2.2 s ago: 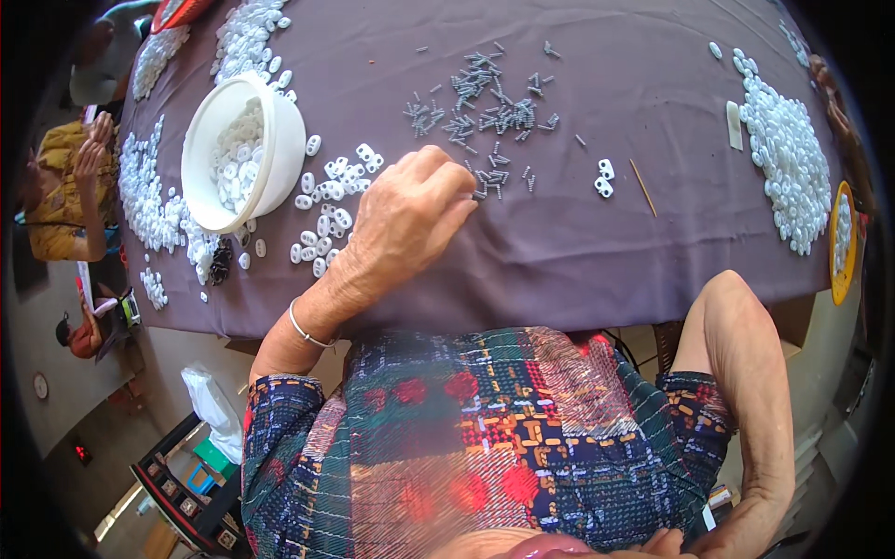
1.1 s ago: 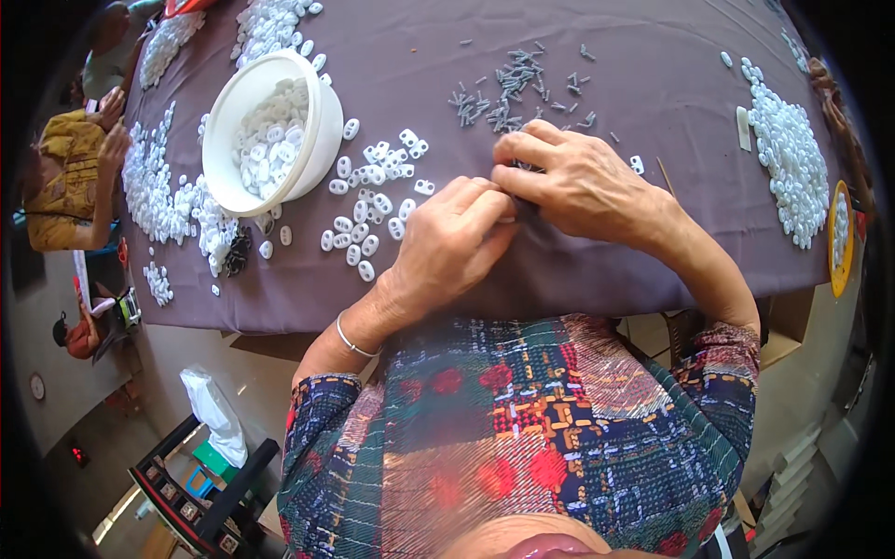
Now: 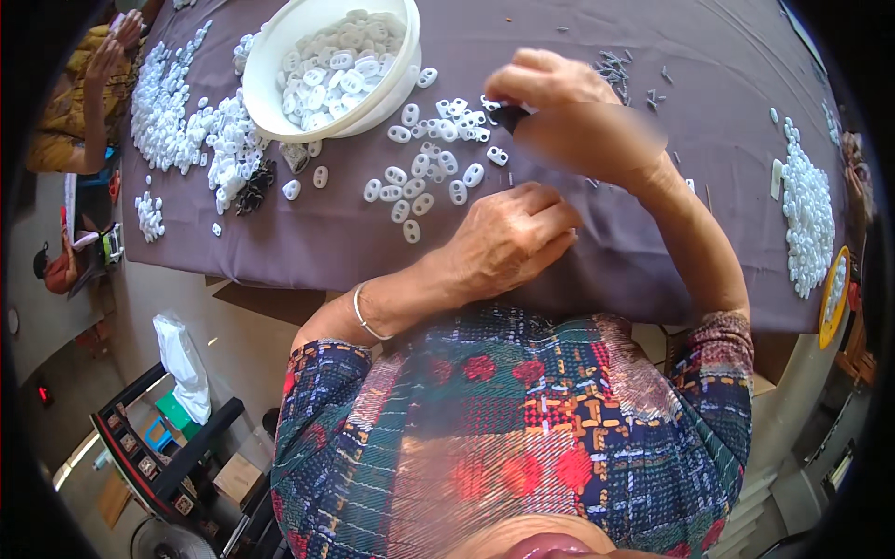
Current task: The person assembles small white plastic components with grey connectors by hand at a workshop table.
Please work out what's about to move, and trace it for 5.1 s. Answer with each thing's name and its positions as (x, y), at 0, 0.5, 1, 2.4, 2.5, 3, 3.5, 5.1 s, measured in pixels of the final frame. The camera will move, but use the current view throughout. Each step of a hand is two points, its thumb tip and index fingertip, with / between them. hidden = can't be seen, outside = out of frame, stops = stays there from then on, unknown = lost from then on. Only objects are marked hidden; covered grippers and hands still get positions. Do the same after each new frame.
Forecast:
white oval plastic housing: (575, 232) (548, 213) (542, 214) (552, 215) stops
white two-hole plastic insert: (484, 113) (484, 113) (484, 113) (484, 113) (484, 113) (484, 113) hidden (594, 149)
left hand: (565, 238)/(564, 227) (545, 216)/(547, 202) (539, 217)/(545, 204) (750, 320)/(740, 284) (742, 331)/(723, 277) (576, 301)/(596, 263) (552, 240)/(574, 214) (568, 161)/(561, 156)
right hand: (529, 112)/(496, 91) (811, 460)/(822, 450) (740, 522)/(719, 524) (725, 526)/(705, 520) (719, 531)/(698, 526) (719, 491)/(695, 491) (505, 114)/(502, 98) (610, 164)/(592, 151)

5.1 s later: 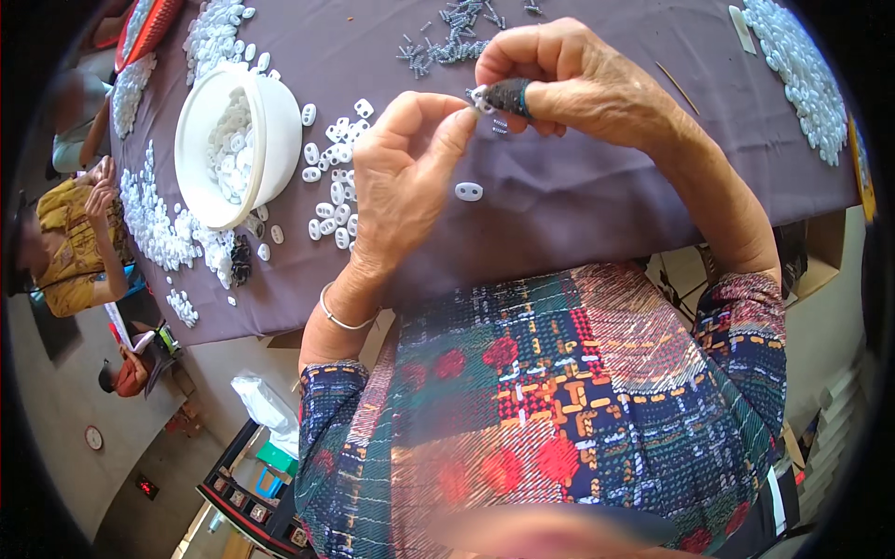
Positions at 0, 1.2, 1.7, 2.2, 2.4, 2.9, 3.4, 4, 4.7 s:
white two-hole plastic insert: (482, 99) hidden hidden hidden (525, 85) (506, 94) stops
small grey metal spring: (468, 101) hidden hidden hidden hidden (498, 107) hidden hidden (497, 108)
left hand: (474, 122)/(468, 119) (449, 143)/(452, 135) (430, 117)/(430, 105) (447, 128)/(441, 116) (474, 125)/(468, 112) (483, 111)/(475, 92) unknown
right hand: (515, 105)/(491, 99) (524, 122)/(528, 112) (497, 108)/(482, 102) (515, 115)/(509, 102) (548, 100)/(529, 97) (539, 103)/(516, 93) (549, 106)/(520, 90) (556, 121)/(528, 100) (533, 98)/(514, 98)

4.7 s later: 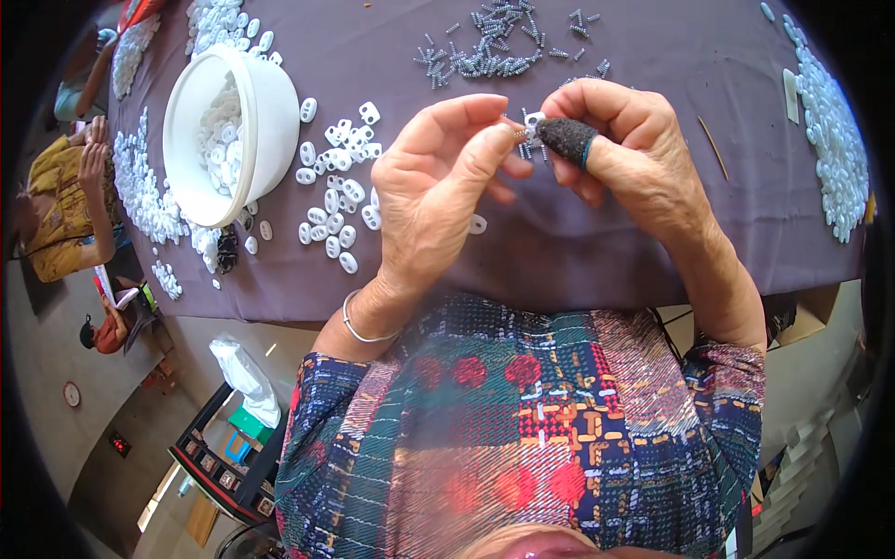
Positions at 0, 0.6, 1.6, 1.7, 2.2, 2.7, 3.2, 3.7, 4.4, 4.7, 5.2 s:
white oval plastic housing: (477, 224) (477, 224) (477, 224) (477, 224) (477, 224) (477, 224) (477, 224) (477, 224) (477, 221) (478, 202) (471, 173)
small grey metal spring: (523, 136) hidden hidden hidden hidden hidden hidden hidden (514, 135) (513, 150) (512, 151)
left hand: (505, 134)/(497, 107) (519, 142)/(515, 137) (520, 147)/(517, 134) (520, 147)/(519, 134) (519, 136)/(518, 129) (509, 128)/(517, 126) (516, 134)/(518, 127) (519, 127)/(519, 122) (474, 225)/(466, 207) (482, 210)/(468, 186) (456, 167)/(469, 158)
right hand: (564, 132)/(543, 126) (569, 142)/(546, 132) (571, 135)/(548, 129) (572, 136)/(551, 127) (568, 134)/(548, 120) (568, 135)/(543, 121) (567, 135)/(548, 129) (567, 129)/(541, 117) (558, 132)/(538, 129) (558, 147)/(539, 143) (556, 148)/(542, 145)

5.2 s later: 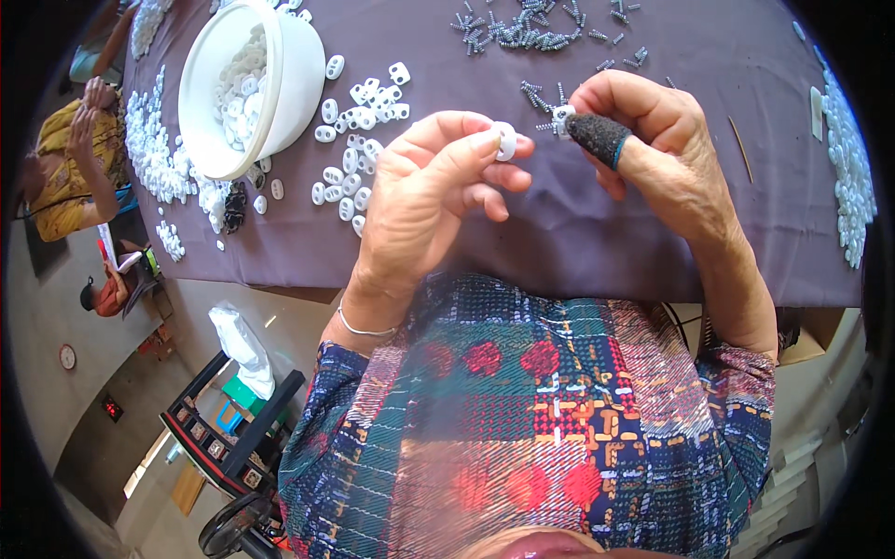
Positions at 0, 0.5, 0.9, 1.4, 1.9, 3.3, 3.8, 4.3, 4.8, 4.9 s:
white oval plastic housing: (503, 140) (521, 149) (503, 132) (516, 130) (524, 130) (531, 136) stops
white two-hole plastic insert: (564, 120) (568, 116) (566, 122) (562, 125) (558, 125) (548, 134) stops
left hand: (486, 135)/(499, 128) (516, 161)/(524, 137) (483, 122)/(496, 105) (503, 132)/(505, 118) (504, 130)/(508, 120) (514, 136)/(516, 124) (518, 140)/(517, 129) (520, 141)/(517, 132) stops
right hand: (589, 127)/(574, 124) (596, 125)/(579, 123) (590, 128)/(579, 127) (584, 129)/(577, 127) (583, 135)/(571, 128) (589, 146)/(571, 133) (583, 141)/(564, 133) (585, 146)/(565, 142) stops

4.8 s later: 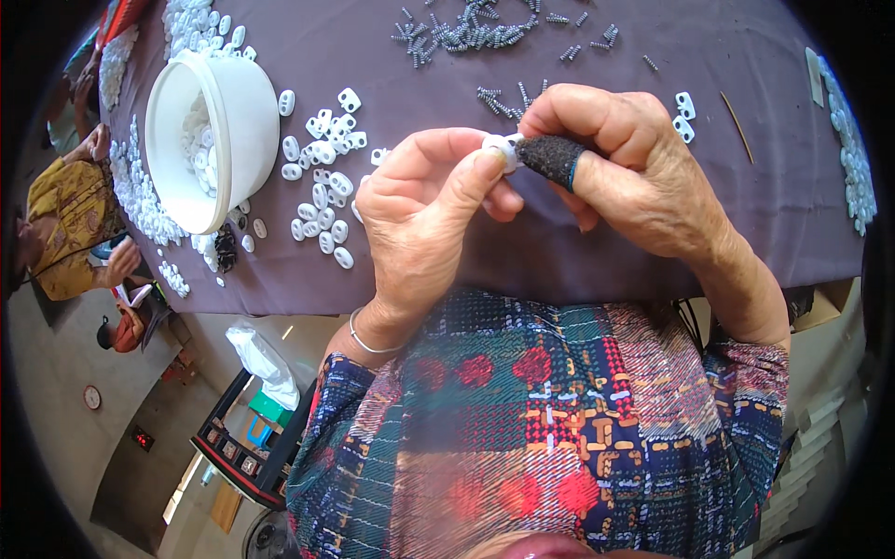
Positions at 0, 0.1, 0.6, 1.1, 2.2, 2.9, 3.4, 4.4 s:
white oval plastic housing: (499, 151) (499, 151) (500, 146) (490, 138) (520, 161) (522, 172) stops
white two-hole plastic insert: (515, 143) (514, 142) (514, 138) (504, 126) (524, 152) (523, 162) hidden hidden
left hand: (488, 155)/(487, 140) (490, 154)/(489, 140) (493, 152)/(488, 139) (475, 138)/(475, 130) (501, 161)/(503, 156) (505, 170)/(504, 163) stops
right hand: (567, 145)/(535, 144) (565, 145)/(534, 145) (551, 143)/(530, 150) (553, 147)/(529, 119) (533, 185)/(554, 161) (537, 196)/(551, 177) (536, 193)/(546, 170) (537, 192)/(545, 174)

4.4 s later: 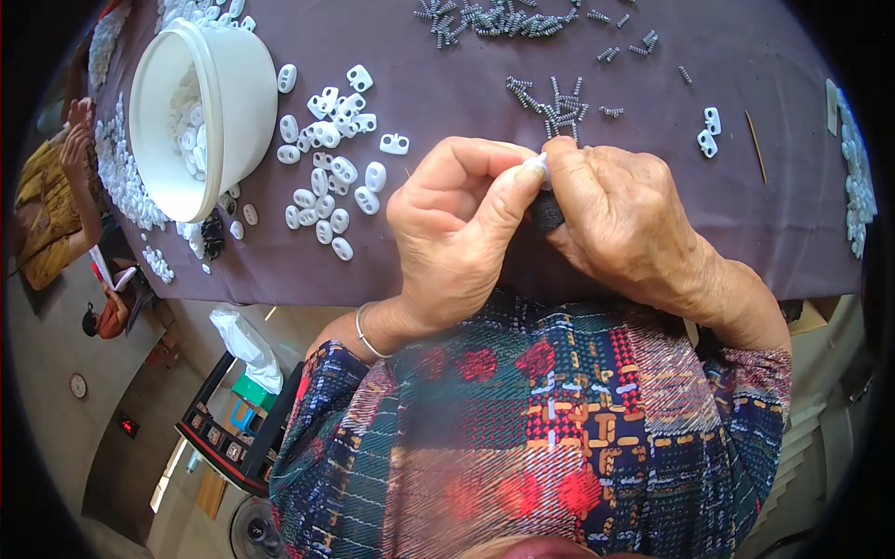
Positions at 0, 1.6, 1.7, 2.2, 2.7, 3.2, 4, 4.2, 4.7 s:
white two-hole plastic insert: (394, 144) (394, 144) (394, 144) (399, 144) (546, 145) (561, 146) (537, 181) (517, 183) (520, 181)
left hand: (531, 170)/(527, 157) (325, 155)/(293, 142) (340, 154)/(306, 137) (407, 137)/(388, 131) (536, 148)/(540, 133) (561, 151)/(556, 143) (516, 190)/(496, 171) (432, 185)/(411, 173) (418, 168)/(396, 155)
right hand: (557, 192)/(567, 175) (559, 167)/(532, 125) (560, 169)/(533, 128) (559, 173)/(535, 136) (589, 166)/(567, 134) (603, 160)/(586, 134) (589, 195)/(566, 166) (581, 209)/(545, 166) (581, 205)/(549, 166)

